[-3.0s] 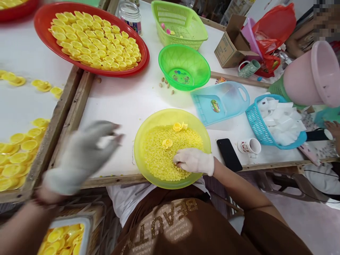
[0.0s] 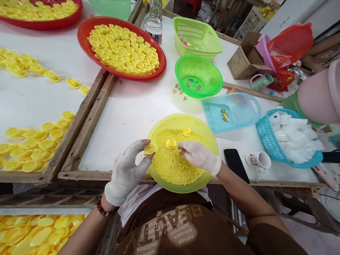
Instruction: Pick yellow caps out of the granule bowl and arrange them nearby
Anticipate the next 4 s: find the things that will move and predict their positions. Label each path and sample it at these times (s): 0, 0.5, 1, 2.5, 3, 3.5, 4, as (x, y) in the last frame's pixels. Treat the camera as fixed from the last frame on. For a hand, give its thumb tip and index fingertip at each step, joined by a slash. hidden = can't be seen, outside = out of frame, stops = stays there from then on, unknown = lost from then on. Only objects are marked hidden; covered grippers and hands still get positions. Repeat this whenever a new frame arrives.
small pile of yellow caps: (36, 144) (36, 144) (36, 144) (14, 150) (3, 147) outside outside
left hand: (151, 154)/(149, 142) (156, 155)/(156, 144) (152, 158)/(152, 148) (46, 151)/(8, 139) (32, 148)/outside (23, 150)/outside outside
right hand: (179, 153)/(175, 152) (176, 145)/(174, 146) (173, 148)/(170, 141) (30, 146)/(12, 134) (17, 143)/(1, 131) (9, 146)/outside outside

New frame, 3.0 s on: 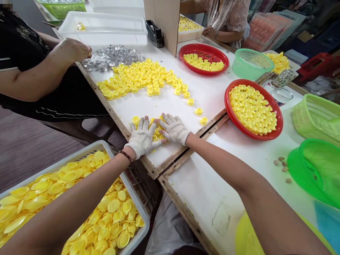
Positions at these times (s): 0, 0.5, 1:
small pile of yellow caps: (153, 130) (151, 127) (141, 112)
left hand: (162, 139)/(155, 121) (157, 137)/(148, 118) (146, 119)/(139, 103)
right hand: (160, 131)/(158, 120) (156, 131)/(155, 117) (145, 112)/(145, 102)

